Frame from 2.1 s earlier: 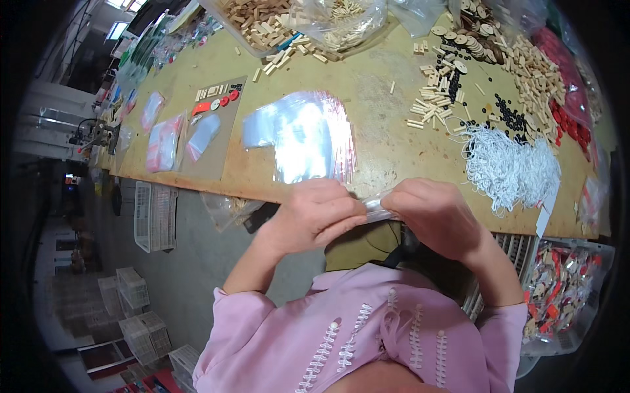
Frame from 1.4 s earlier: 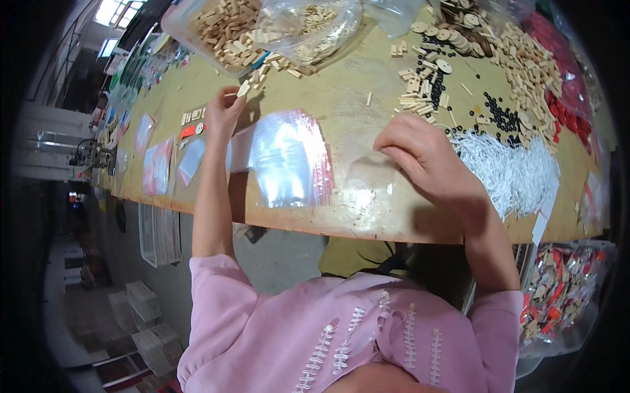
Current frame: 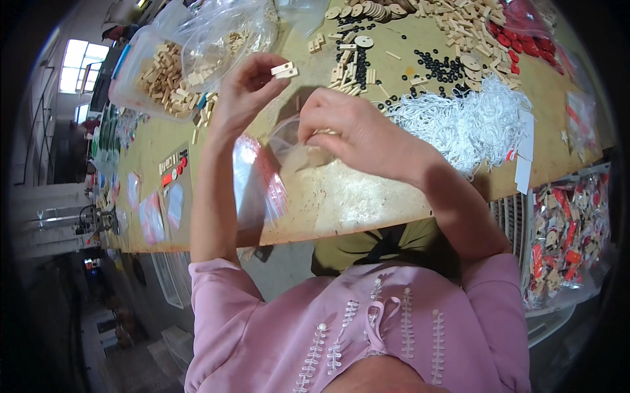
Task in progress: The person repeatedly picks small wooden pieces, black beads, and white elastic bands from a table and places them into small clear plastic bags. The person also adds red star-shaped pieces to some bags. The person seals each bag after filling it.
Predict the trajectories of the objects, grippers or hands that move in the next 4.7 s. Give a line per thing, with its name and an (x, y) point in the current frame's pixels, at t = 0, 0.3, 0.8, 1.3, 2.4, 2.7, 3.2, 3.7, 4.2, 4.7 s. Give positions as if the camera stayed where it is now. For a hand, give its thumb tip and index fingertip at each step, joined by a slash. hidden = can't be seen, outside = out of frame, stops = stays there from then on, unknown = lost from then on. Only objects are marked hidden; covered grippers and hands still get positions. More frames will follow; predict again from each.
small clear zip bag: (298, 145) (298, 152) (304, 222) (305, 214) (304, 174) (306, 170) (370, 252) (390, 248) (384, 246) (370, 249)
bunch of drilled wooden blocks: (285, 71) (287, 124) (314, 227) (314, 220) (312, 178) hidden hidden hidden hidden hidden
thin wooden sticks: hidden hidden hidden (329, 103) (289, 134) hidden hidden hidden hidden hidden
handful of black beads: hidden hidden hidden hidden hidden hidden (434, 68) (450, 78) (407, 57) (398, 60)
left hand: (285, 80)/(285, 64) (276, 136)/(288, 112) (308, 103)/(306, 99) (331, 99)/(324, 93) (287, 145)/(285, 139) (262, 113)/(265, 116) (424, 69)/(408, 35) (439, 84)/(442, 74) (396, 36)/(418, 49) (397, 70)/(406, 68)
right hand: (311, 141)/(307, 136) (315, 143)/(311, 140) (315, 219)/(311, 217) (311, 205)/(303, 205) (316, 156)/(313, 152) (312, 157)/(304, 154) (392, 252)/(387, 248) (406, 247)/(406, 242) (404, 245)/(401, 243) (390, 244)/(386, 241)

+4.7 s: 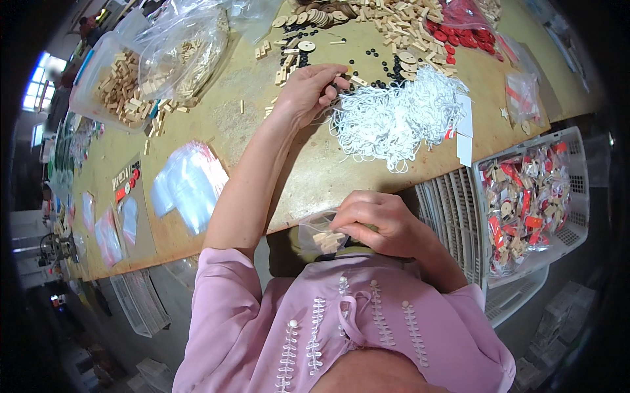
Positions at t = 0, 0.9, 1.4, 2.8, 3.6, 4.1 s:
small clear zip bag: (323, 235) (310, 228) (324, 197) (360, 168) (391, 147) (392, 151)
handful of black beads: (337, 61) (318, 68) (315, 67) (362, 178) hidden hidden
round wooden disc: (306, 46) (306, 46) (306, 46) (306, 46) (383, 154) hidden
left hand: (335, 70)/(345, 68) (294, 52)/(336, 40) (292, 46)/(333, 39) (301, 49)/(306, 37) (399, 94)/(399, 88) (396, 45)/(377, 33)
right hand: (342, 227)/(337, 225) (331, 226)/(328, 220) (359, 202)/(352, 196) (377, 182)/(376, 174) (404, 165)/(405, 156) (405, 171)/(406, 165)

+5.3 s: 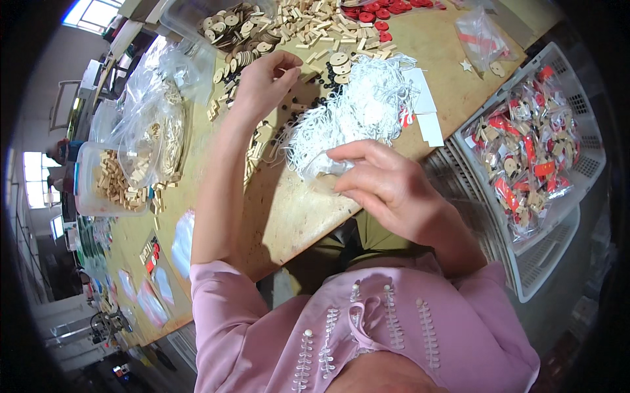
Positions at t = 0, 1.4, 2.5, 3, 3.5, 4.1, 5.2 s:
small clear zip bag: (325, 175) (327, 173) (325, 209) (288, 165) (281, 169) (273, 169) (268, 172)
bunch of short wooden blocks: hidden (296, 91) (325, 210) hidden hidden hidden hidden
red round discs: hidden hidden hidden (391, 26) (391, 22) (362, 28) (264, 161)
left hand: (297, 71)/(296, 64) (302, 99)/(305, 92) (305, 195)/(298, 191) (279, 170)/(271, 171) (280, 178)/(272, 177) (275, 170)/(269, 166) (250, 159)/(244, 157)
right hand: (347, 193)/(342, 186) (352, 183)/(345, 176) (335, 181)/(324, 180) (392, 27)/(396, 21) (391, 30)/(391, 18) (359, 34)/(357, 23) (443, 138)/(438, 119)

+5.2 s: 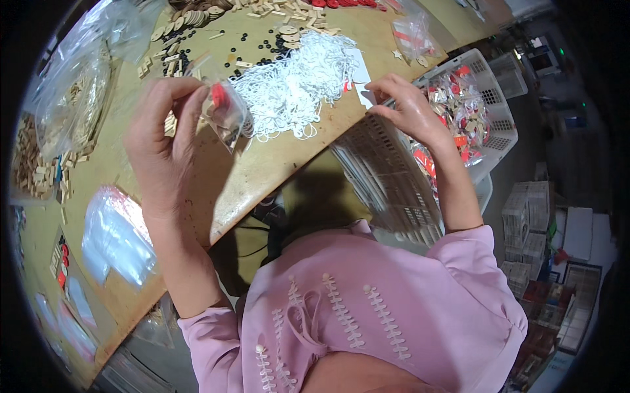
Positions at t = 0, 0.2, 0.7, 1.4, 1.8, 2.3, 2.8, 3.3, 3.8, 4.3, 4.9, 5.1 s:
small clear zip bag: (222, 108) (227, 110) (219, 116) (219, 143) (226, 139) (227, 143) (280, 202) (298, 193) (297, 193) (225, 205) (212, 216) (212, 220)
red flag sticker with white back: (366, 97) (369, 98) (377, 80) (210, 100) (225, 134) (227, 142) (280, 210) (296, 199) (296, 200) (220, 207) (210, 212) (210, 212)
white elastic band: hidden hidden hidden hidden hidden hidden hidden (260, 108) (175, 175) (152, 166) (212, 226) hidden
left hand: (204, 92)/(199, 88) (211, 96)/(208, 93) (206, 117)/(201, 111) (218, 148)/(213, 133) (222, 150)/(217, 131) (221, 143)/(215, 128) (174, 111)/(177, 102) (255, 113)/(260, 105) (150, 181)/(145, 167) (143, 171)/(144, 172) (225, 233)/(206, 219) (224, 239)/(203, 219)
right hand: (375, 106)/(372, 90) (376, 110)/(376, 96) (393, 78)/(387, 69) (247, 48)/(215, 51) (226, 112)/(219, 117) (241, 129)/(233, 130) (318, 192)/(303, 192) (323, 197)/(320, 192) (325, 192)/(323, 189) (249, 197)/(241, 196) (234, 220)/(215, 217) (231, 224)/(215, 225)

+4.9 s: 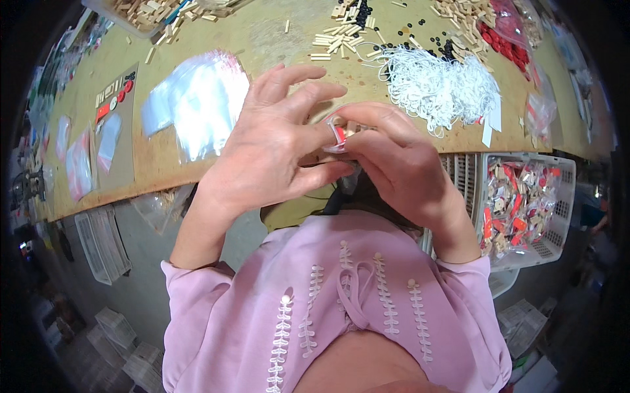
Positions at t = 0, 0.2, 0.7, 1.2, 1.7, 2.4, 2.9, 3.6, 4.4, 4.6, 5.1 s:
small clear zip bag: (340, 138) (336, 141) (345, 128) (342, 132) (338, 138) (422, 154) hidden hidden hidden hidden hidden
red flag sticker with white back: (339, 134) (337, 134) (344, 143) (338, 135) (324, 143) (419, 160) hidden hidden hidden hidden hidden
small clear zip bag: hidden hidden hidden hidden hidden hidden hidden (335, 168) (335, 126) (322, 116) (286, 143)
left hand: (336, 161)/(329, 137) (332, 165)/(327, 135) (329, 139)/(328, 108) (319, 112)/(323, 110) (344, 120)/(346, 117) (182, 136)/(180, 139) (192, 126)/(182, 129) (316, 149)/(307, 147) (331, 158)/(334, 151) (310, 146)/(312, 136) (284, 165)/(271, 164)
right hand: (358, 154)/(349, 140) (350, 156)/(342, 146) (366, 136)/(363, 128) (373, 114)/(370, 105) (367, 119)/(362, 119) (447, 135)/(438, 132) (540, 172)/(543, 167) (350, 169)/(336, 157) (342, 148)/(345, 158) (331, 156)/(340, 169) (312, 156)/(303, 139)

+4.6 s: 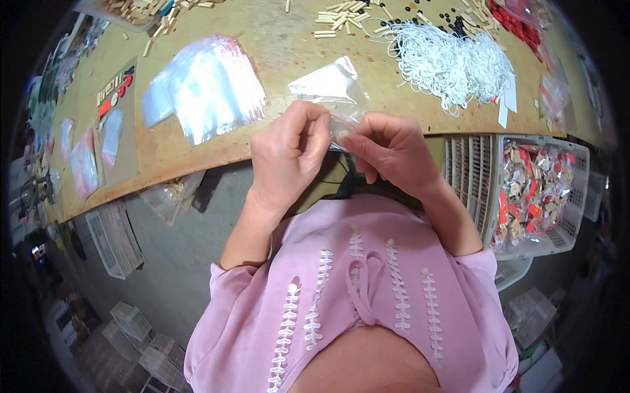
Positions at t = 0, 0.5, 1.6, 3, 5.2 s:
small clear zip bag: (331, 96) (292, 125) (298, 48) (291, 130) (296, 49)
left hand: (319, 128)/(321, 118) (292, 149)/(278, 149) (174, 23)/(173, 23) (321, 26)/(317, 15) outside
right hand: (342, 138)/(352, 152) (321, 137)/(310, 119) (308, 32)/(303, 25) (306, 123)/(303, 123) (320, 31)/(312, 32)

